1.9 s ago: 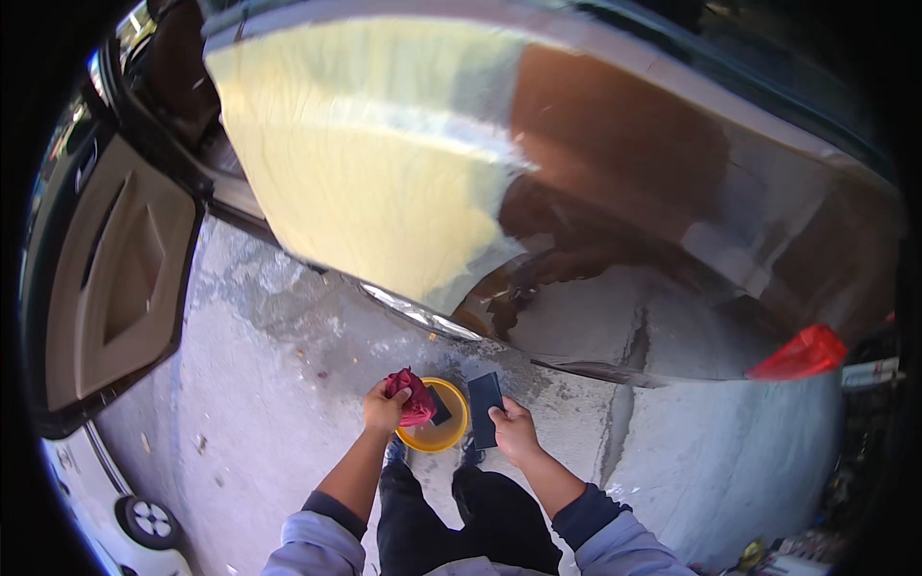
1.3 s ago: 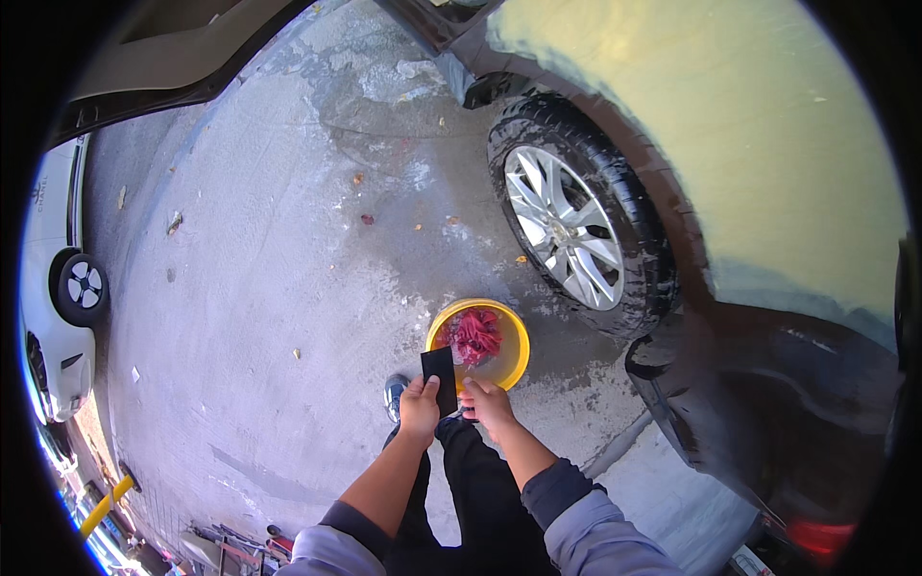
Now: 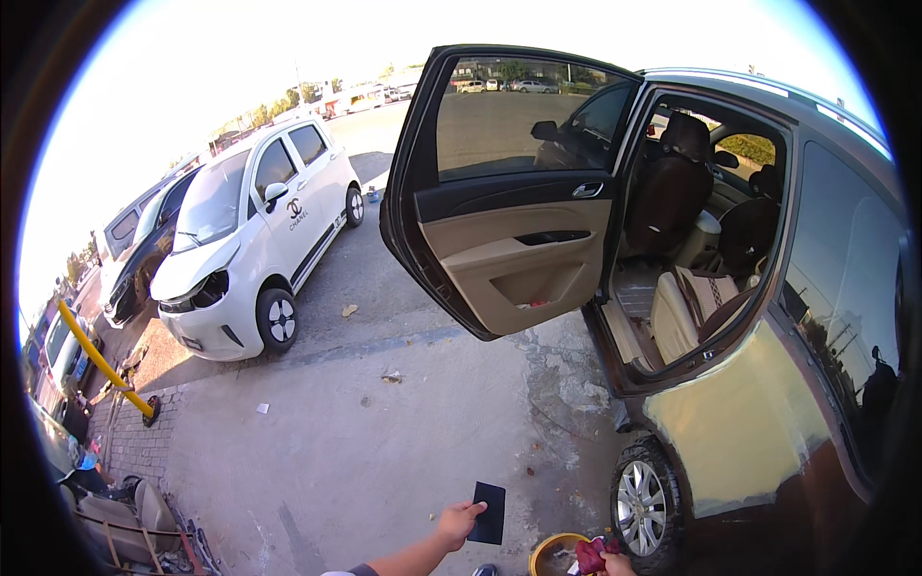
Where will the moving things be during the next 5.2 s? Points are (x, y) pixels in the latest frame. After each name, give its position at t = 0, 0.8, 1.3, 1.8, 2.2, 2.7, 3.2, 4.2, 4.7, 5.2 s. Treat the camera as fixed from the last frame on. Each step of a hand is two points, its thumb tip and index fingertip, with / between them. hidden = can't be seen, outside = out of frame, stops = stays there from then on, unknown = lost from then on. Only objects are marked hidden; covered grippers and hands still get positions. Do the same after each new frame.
red cloth: (594, 554) hidden (815, 560) (640, 567) (575, 571) outside (656, 574) (848, 399) (819, 387) (821, 384)
black sandpaper sheet: (488, 513) (575, 539) outside (489, 562) (487, 563) (473, 572) (549, 552) (769, 464) (755, 415) (761, 421)
black and white sanding block: hidden hidden outside (569, 554) stops
left hand: (483, 503)/(488, 509) (570, 527)/(576, 523) (647, 566)/(654, 562) (484, 551)/(489, 555) (482, 554)/(485, 555) (469, 569)/(472, 563) (547, 547)/(555, 538) (781, 479)/(773, 452) (781, 425)/(754, 399) (788, 443)/(761, 413)

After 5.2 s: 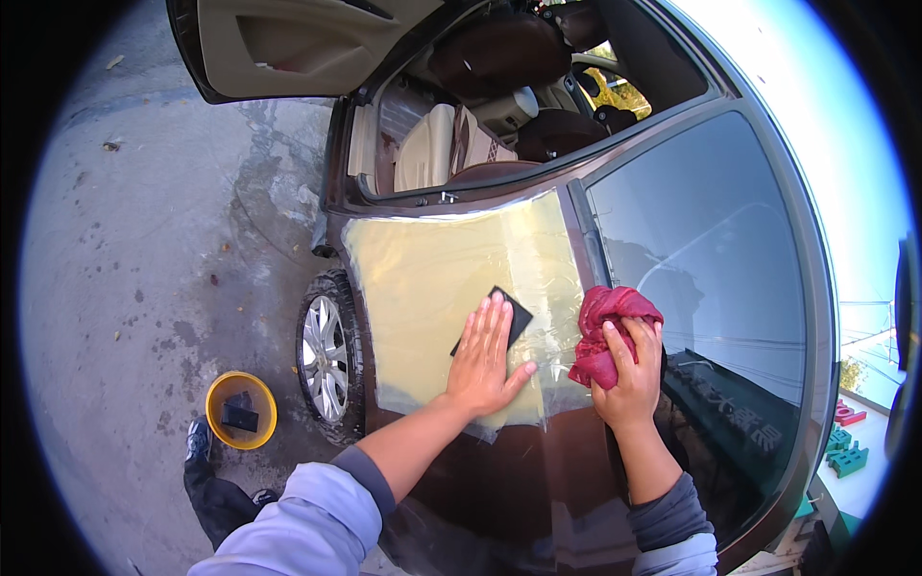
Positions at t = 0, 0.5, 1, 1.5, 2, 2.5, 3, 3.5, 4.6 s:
black sandpaper sheet: (496, 321) (502, 367) (487, 373) (460, 343) (435, 310) (419, 288) (409, 278) (432, 328) (408, 340)
left hand: (528, 371)/(500, 312) (541, 409)/(517, 344) (528, 417)/(499, 352) (504, 381)/(466, 323) (472, 337)/(435, 295) (452, 304)/(417, 271) (441, 284)/(408, 260) (465, 360)/(432, 318) (442, 363)/(406, 328)

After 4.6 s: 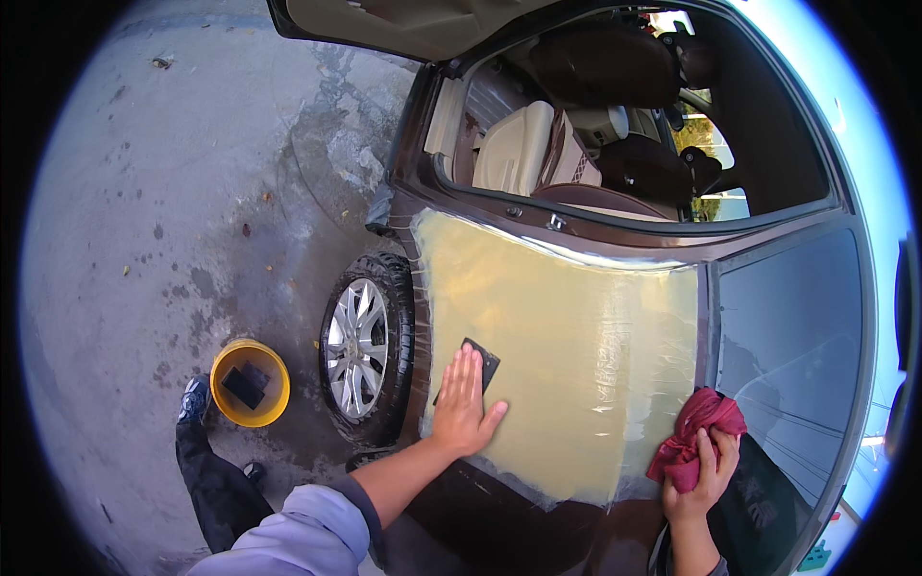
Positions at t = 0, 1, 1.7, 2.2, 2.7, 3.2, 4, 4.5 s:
black sandpaper sheet: (471, 372) (453, 409) (443, 334) (464, 359) (493, 389) (566, 440) (613, 355) (600, 338)
left hand: (504, 407)/(471, 356) (489, 443)/(454, 394) (479, 358)/(441, 324) (499, 392)/(466, 347) (531, 422)/(495, 368) (586, 491)/(576, 429) (626, 406)/(628, 343) (614, 377)/(610, 315)
right hand: (677, 465)/(702, 431) (677, 467)/(705, 430) (681, 462)/(705, 425) (676, 456)/(704, 422) (663, 447)/(703, 429) (670, 442)/(697, 427) stops

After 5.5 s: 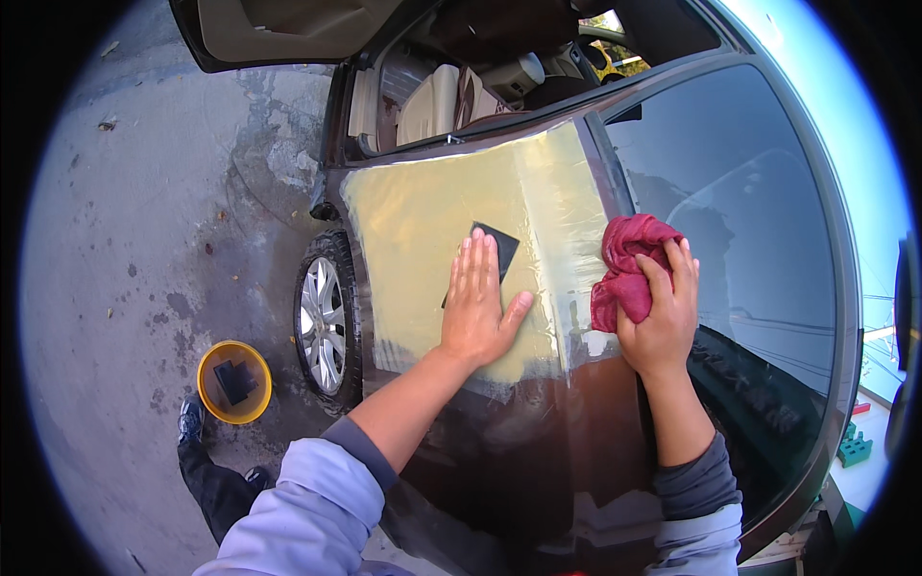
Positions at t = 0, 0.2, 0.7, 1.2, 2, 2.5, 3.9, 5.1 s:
black sandpaper sheet: (484, 262) (504, 401) (473, 315) (480, 285) (450, 371) (471, 379) (402, 365) (421, 397)
left hand: (531, 315)/(484, 253) (537, 442)/(523, 373) (504, 363)/(472, 307) (514, 343)/(478, 283) (490, 414)/(457, 354) (510, 428)/(481, 361) (441, 394)/(399, 352) (453, 397)/(415, 355)
right hand: (628, 292)/(641, 255) (627, 292)/(641, 253) (631, 292)/(643, 254) (633, 291)/(645, 254) (636, 292)/(647, 257) (642, 293)/(652, 260) (651, 298)/(660, 264) (653, 291)/(661, 256)

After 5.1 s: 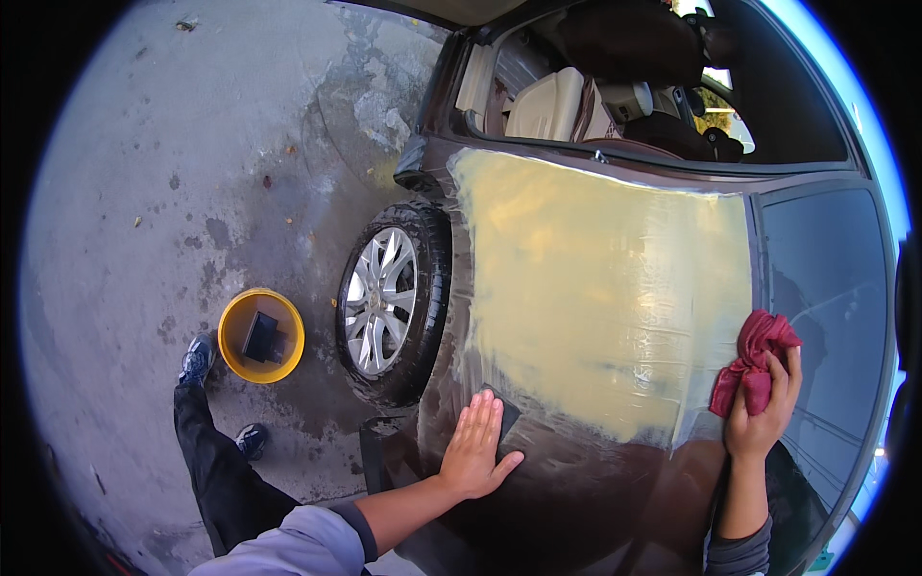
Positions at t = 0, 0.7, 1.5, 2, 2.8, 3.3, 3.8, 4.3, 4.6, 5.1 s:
red cloth: (753, 360) (752, 366) (753, 365) (751, 364) (752, 358) (756, 361) (756, 371) (757, 358) (761, 373) (328, 376)
black sandpaper sheet: (491, 420) (484, 378) (471, 414) (459, 367) (462, 349) (458, 206) (461, 222) (411, 304) (253, 256) hidden
left hand: (526, 430)/(497, 374) (512, 414)/(485, 362) (513, 428)/(477, 374) (496, 396)/(455, 350) (499, 377)/(465, 331) (484, 201)/(452, 192) (479, 234)/(455, 214) (400, 279)/(406, 288) (239, 218)/(247, 225) unknown
right hand: (753, 381)/(771, 352) (753, 375)/(771, 349) (754, 375)/(771, 349) (756, 372)/(774, 346) (756, 385)/(775, 356) (752, 408)/(776, 378) (748, 417)/(774, 386) (733, 402)/(757, 385) (698, 384)/(729, 379) (356, 363)/(366, 367)

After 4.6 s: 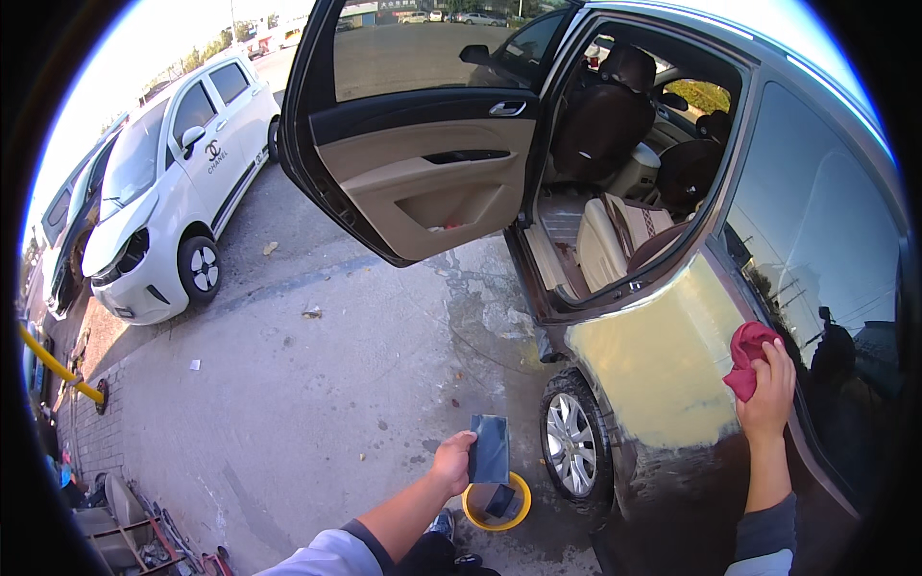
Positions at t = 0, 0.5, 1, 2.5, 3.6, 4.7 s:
red cloth: (749, 357) (551, 499) (489, 502) (481, 513) (759, 285) (733, 281)
black sandpaper sheet: (488, 448) (317, 408) (363, 304) (480, 496) (615, 463) (640, 419)
left hand: (473, 434)/(479, 436) (304, 400)/(303, 392) (357, 294)/(361, 286) (500, 395)/(494, 396) (825, 263)/(832, 266) (752, 250)/(783, 251)
right hand: (744, 380)/(757, 364) (566, 485)/(575, 485) (529, 477)/(525, 477) (486, 501)/(479, 503) (621, 472)/(613, 469) (659, 394)/(637, 434)

